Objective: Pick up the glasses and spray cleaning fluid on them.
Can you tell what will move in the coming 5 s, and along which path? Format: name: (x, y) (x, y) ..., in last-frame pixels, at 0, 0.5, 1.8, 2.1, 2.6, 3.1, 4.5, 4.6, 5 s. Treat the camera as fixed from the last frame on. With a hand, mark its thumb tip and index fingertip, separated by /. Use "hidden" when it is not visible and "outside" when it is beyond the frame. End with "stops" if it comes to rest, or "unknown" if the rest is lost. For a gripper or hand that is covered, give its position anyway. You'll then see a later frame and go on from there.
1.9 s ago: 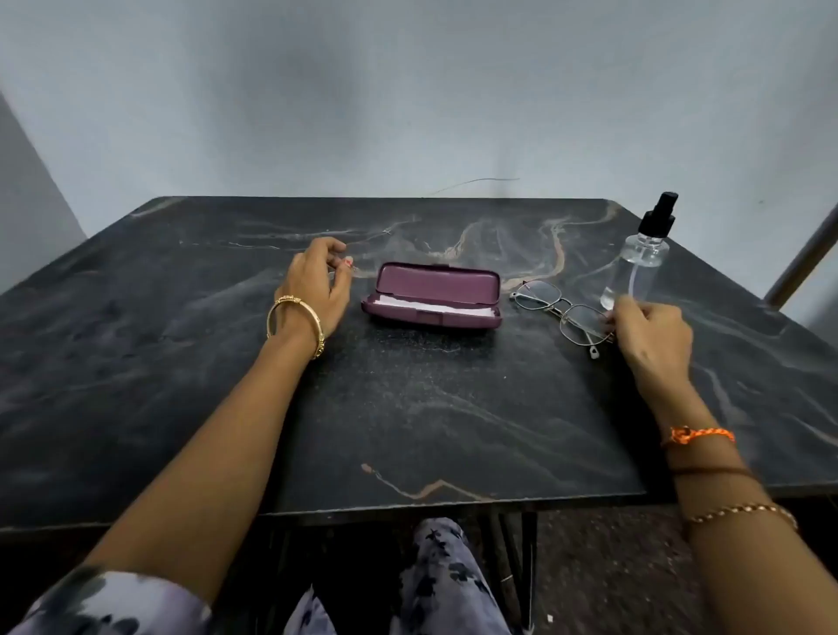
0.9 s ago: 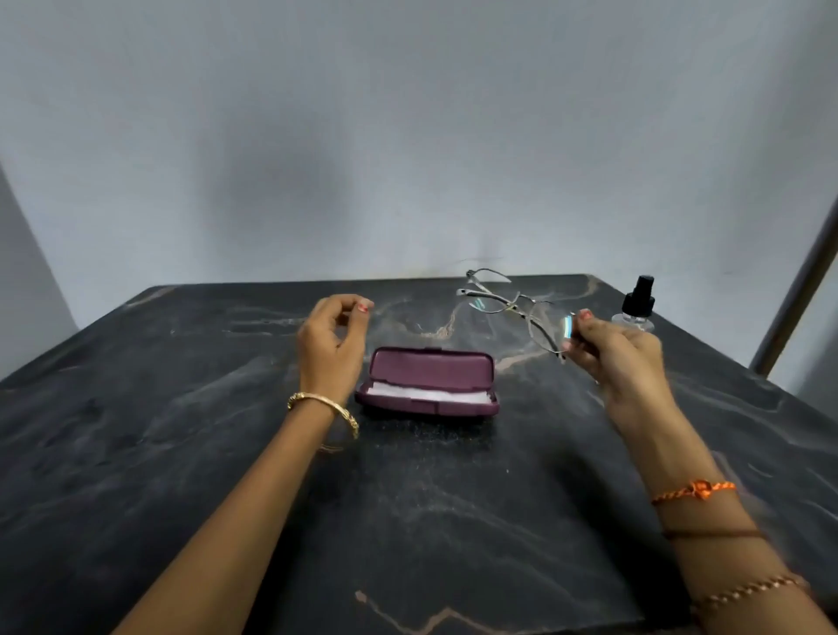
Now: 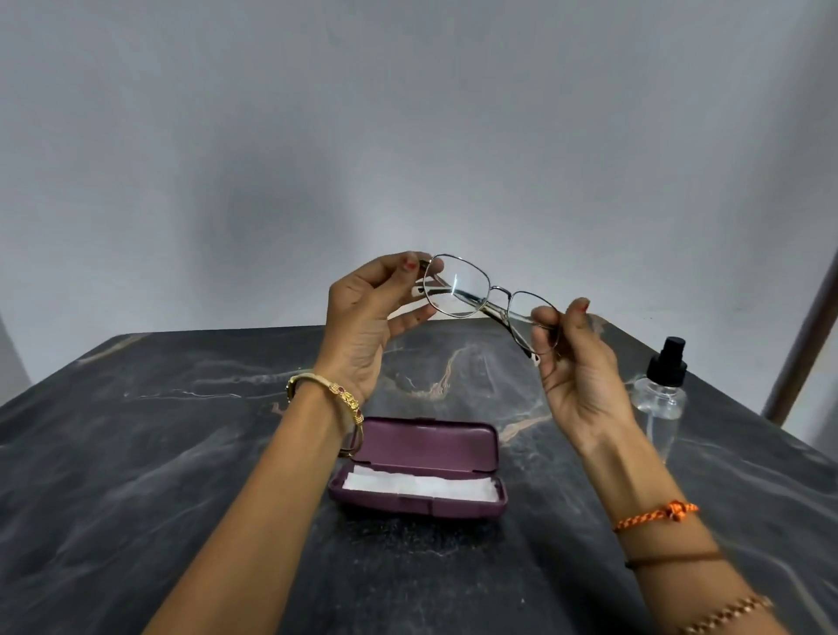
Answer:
metal-framed eyeglasses: (495, 299) (494, 277) (524, 296) (509, 299) (531, 299) (556, 301) (545, 324) stops
clear spray bottle with black nozzle: (657, 406) (657, 406) (657, 406) (657, 406) (657, 406) (655, 404) (603, 394) (609, 389) (640, 384)
left hand: (418, 260)/(432, 261) (409, 228)/(426, 232) (448, 299)/(454, 297) (442, 303)/(442, 298) (471, 311)/(468, 306) (497, 307)/(495, 303) (498, 325)/(492, 307) (498, 326)/(492, 308) (492, 325)/(489, 315)
right hand: (568, 296)/(560, 320) (594, 301)/(547, 299) (615, 276)/(586, 287) (602, 268)/(583, 276) (693, 296)/(693, 264) (618, 383)/(681, 323) (565, 373)/(582, 310) (567, 369)/(600, 300) (604, 364)/(642, 298)

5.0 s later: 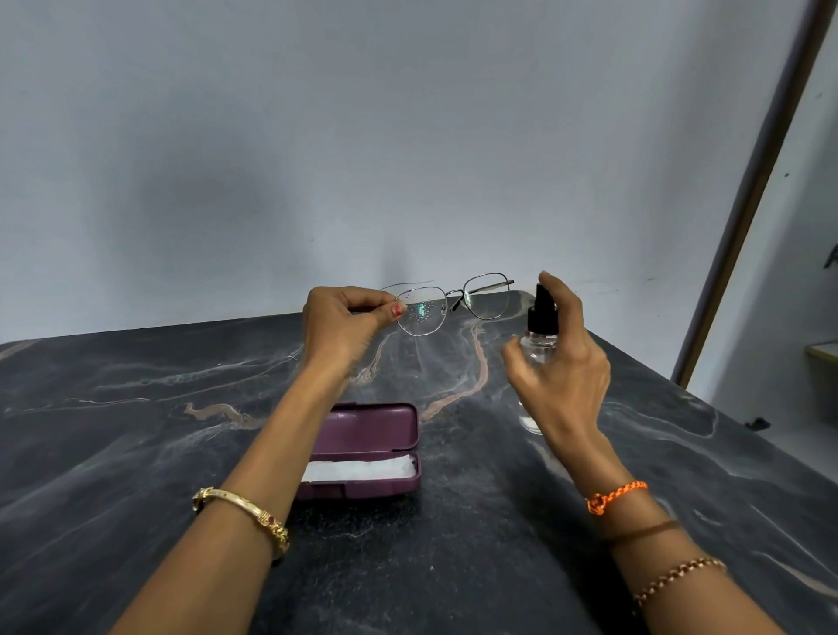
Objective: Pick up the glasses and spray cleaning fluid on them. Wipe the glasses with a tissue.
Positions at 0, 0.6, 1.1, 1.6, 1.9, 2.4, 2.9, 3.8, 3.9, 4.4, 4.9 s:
metal-framed eyeglasses: (454, 300) (456, 300) (454, 299) (441, 287) (420, 301) (287, 286) (273, 296) (297, 309) (297, 304) (295, 303) (312, 300)
clear spray bottle with black nozzle: (540, 354) (550, 350) (568, 351) (554, 367) (563, 363) (558, 371) stops
white tissue: (354, 470) (354, 470) (354, 470) (354, 470) (354, 470) (354, 470) (354, 470) (343, 479) (342, 476) (352, 458) (401, 360)
left hand: (406, 306)/(402, 297) (408, 306)/(400, 289) (406, 306)/(399, 289) (382, 296)/(371, 272) (361, 300)/(347, 274) (221, 302)/(214, 291) (208, 309)/(200, 299) (233, 321)/(225, 313) (232, 317)/(221, 309) (227, 317)/(216, 308) (237, 311)/(220, 292)
right hand: (511, 337)/(541, 272) (521, 333)/(553, 268) (548, 333)/(606, 277) (528, 347)/(565, 309) (528, 347)/(581, 308) (431, 363)/(441, 341) (378, 453)/(387, 450) (393, 470)/(395, 465) (393, 468)/(397, 467) (380, 420)/(392, 441) (437, 350)/(437, 369)

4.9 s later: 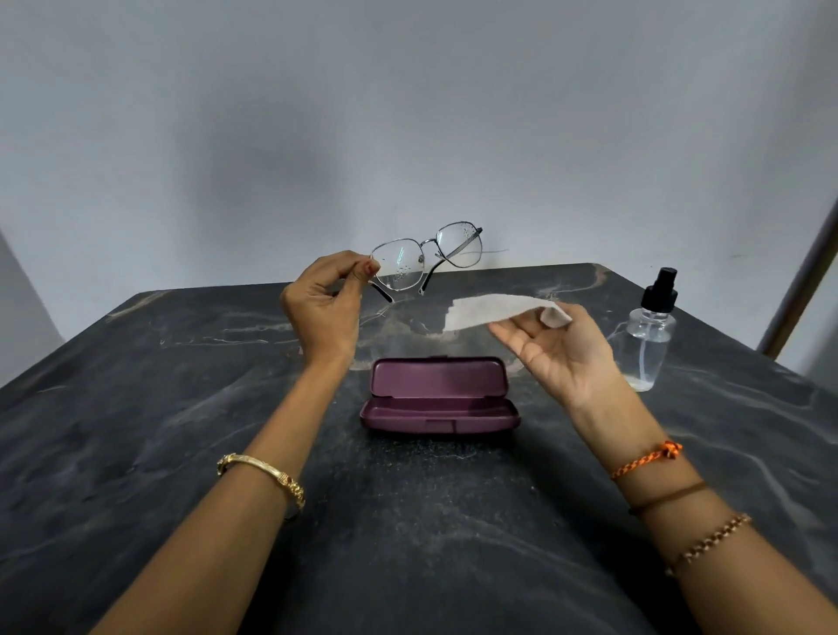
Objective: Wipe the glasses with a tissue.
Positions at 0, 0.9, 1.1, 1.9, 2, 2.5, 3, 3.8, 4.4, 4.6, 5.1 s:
metal-framed eyeglasses: (429, 251) (496, 280) (516, 295) (512, 304) (506, 298) (492, 271) (512, 288) (504, 296) (509, 294) (514, 296) (516, 289)
white tissue: (504, 309) (552, 286) (547, 303) (543, 303) (544, 300) (559, 288) (546, 275) (539, 287) (542, 290) (548, 294) (564, 274)
left hand: (368, 259)/(354, 241) (434, 288)/(426, 264) (454, 299)/(449, 276) (453, 305)/(451, 295) (445, 300)/(441, 286) (431, 274)/(417, 251) (456, 297)/(453, 273) (455, 306)/(444, 307) (458, 307)/(446, 312) stops
right hand: (535, 303)/(545, 315) (551, 282)/(548, 279) (548, 283)/(552, 280) (575, 276)/(537, 282) (579, 276)/(535, 276) (570, 286)/(536, 261) (551, 272)/(554, 267) (545, 273)/(547, 272) (545, 280)/(546, 270) (538, 284)/(558, 269) (573, 259)/(563, 262)

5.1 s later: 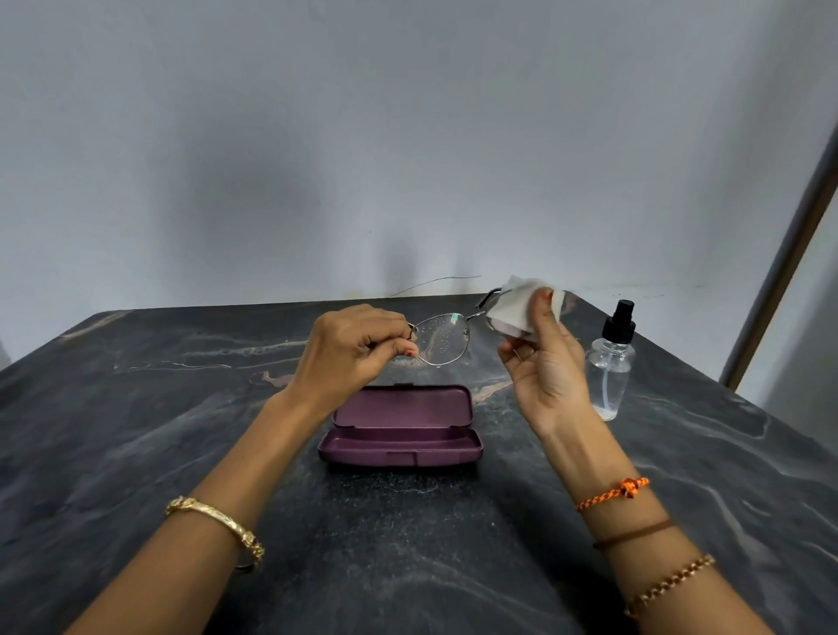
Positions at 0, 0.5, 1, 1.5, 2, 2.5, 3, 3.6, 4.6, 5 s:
white tissue: (522, 309) (523, 318) (516, 315) (522, 322) (520, 329) (526, 323) (523, 316) (523, 312) (526, 307) (523, 320)
right hand: (531, 294)/(521, 297) (519, 303)/(519, 310) (522, 302)/(509, 304) (513, 313)/(519, 295) (506, 320)/(524, 300) (517, 303)/(523, 313) (514, 305)/(516, 306) (521, 296)/(516, 303) (527, 292)/(522, 295) (539, 302)/(544, 311)

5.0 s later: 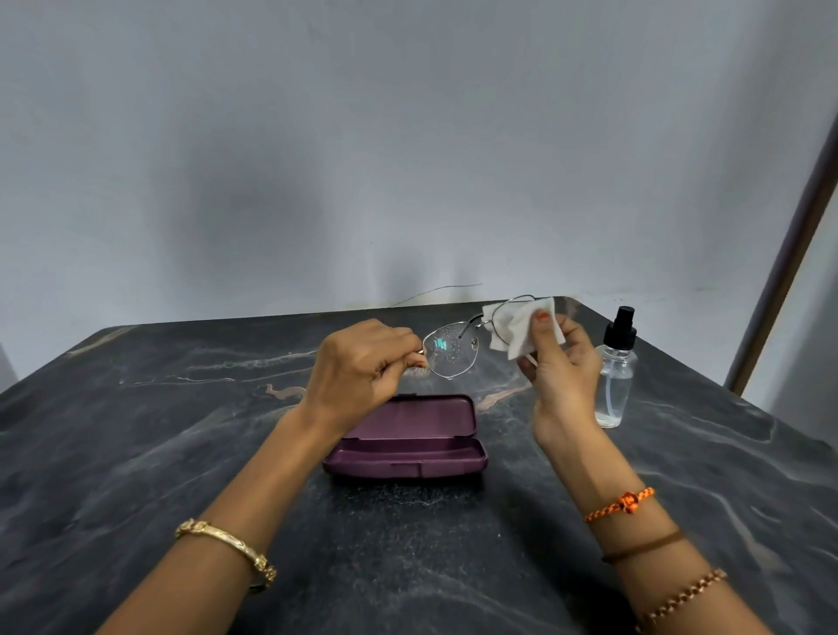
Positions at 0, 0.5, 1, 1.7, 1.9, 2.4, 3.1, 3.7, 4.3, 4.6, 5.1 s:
metal-framed eyeglasses: (483, 333) (438, 280) (455, 289) (496, 309) (495, 310) (500, 314) (518, 328) (509, 330) (500, 324) (502, 314) (507, 331)
white tissue: (522, 326) (513, 320) (474, 331) (471, 339) (467, 338) (465, 340) (482, 343) (472, 352) (465, 357) (468, 348) (471, 347)
left hand: (420, 350)/(414, 360) (391, 319)/(388, 326) (406, 325)/(402, 341) (445, 347)/(439, 349) (437, 347)/(435, 349) (425, 346)/(430, 349) (438, 345)/(439, 355) (431, 341)/(429, 358) (415, 338)/(420, 356) (419, 339)/(426, 356) (430, 344)/(429, 359)
right hand: (538, 308)/(542, 316) (542, 310)/(526, 309) (501, 315)/(483, 311) (473, 319)/(463, 315) (469, 322)/(462, 321) (466, 328)/(461, 315) (473, 332)/(475, 316) (461, 343)/(464, 327) (460, 345)/(454, 335) (462, 338)/(449, 321) (468, 320)/(456, 322)

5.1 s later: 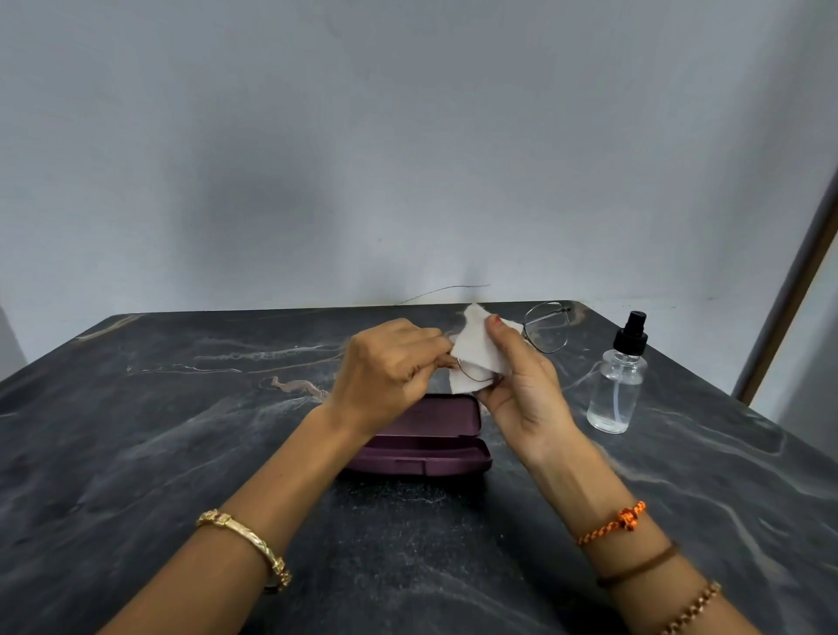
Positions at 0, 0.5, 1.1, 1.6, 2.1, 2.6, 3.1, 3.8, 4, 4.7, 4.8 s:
metal-framed eyeglasses: (519, 334) (514, 322) (518, 327) (520, 325) (523, 316) (516, 319) (521, 322) (498, 324) (503, 320) (479, 317) (485, 329)
white tissue: (481, 348) (478, 349) (483, 354) (484, 356) (489, 345) (487, 355) (485, 342) (470, 364) (475, 362) (520, 339) (524, 339)
left hand: (440, 344)/(438, 359) (434, 341)/(437, 363) (446, 348)/(447, 354) (439, 347)/(446, 348) (460, 349)/(454, 364) (448, 340)/(442, 348) (448, 344)/(445, 357) (431, 332)/(426, 342) (431, 327)/(426, 335) (418, 324)/(409, 327) (424, 334)/(419, 340)
right hand: (479, 321)/(467, 323) (469, 338)/(463, 323) (469, 337)/(472, 331) (466, 346)/(466, 332) (476, 328)/(478, 319) (472, 337)/(474, 338) (478, 327)/(470, 313) (465, 348)/(451, 344) (471, 347)/(458, 339) (522, 321)/(521, 324) (536, 317)/(528, 320)

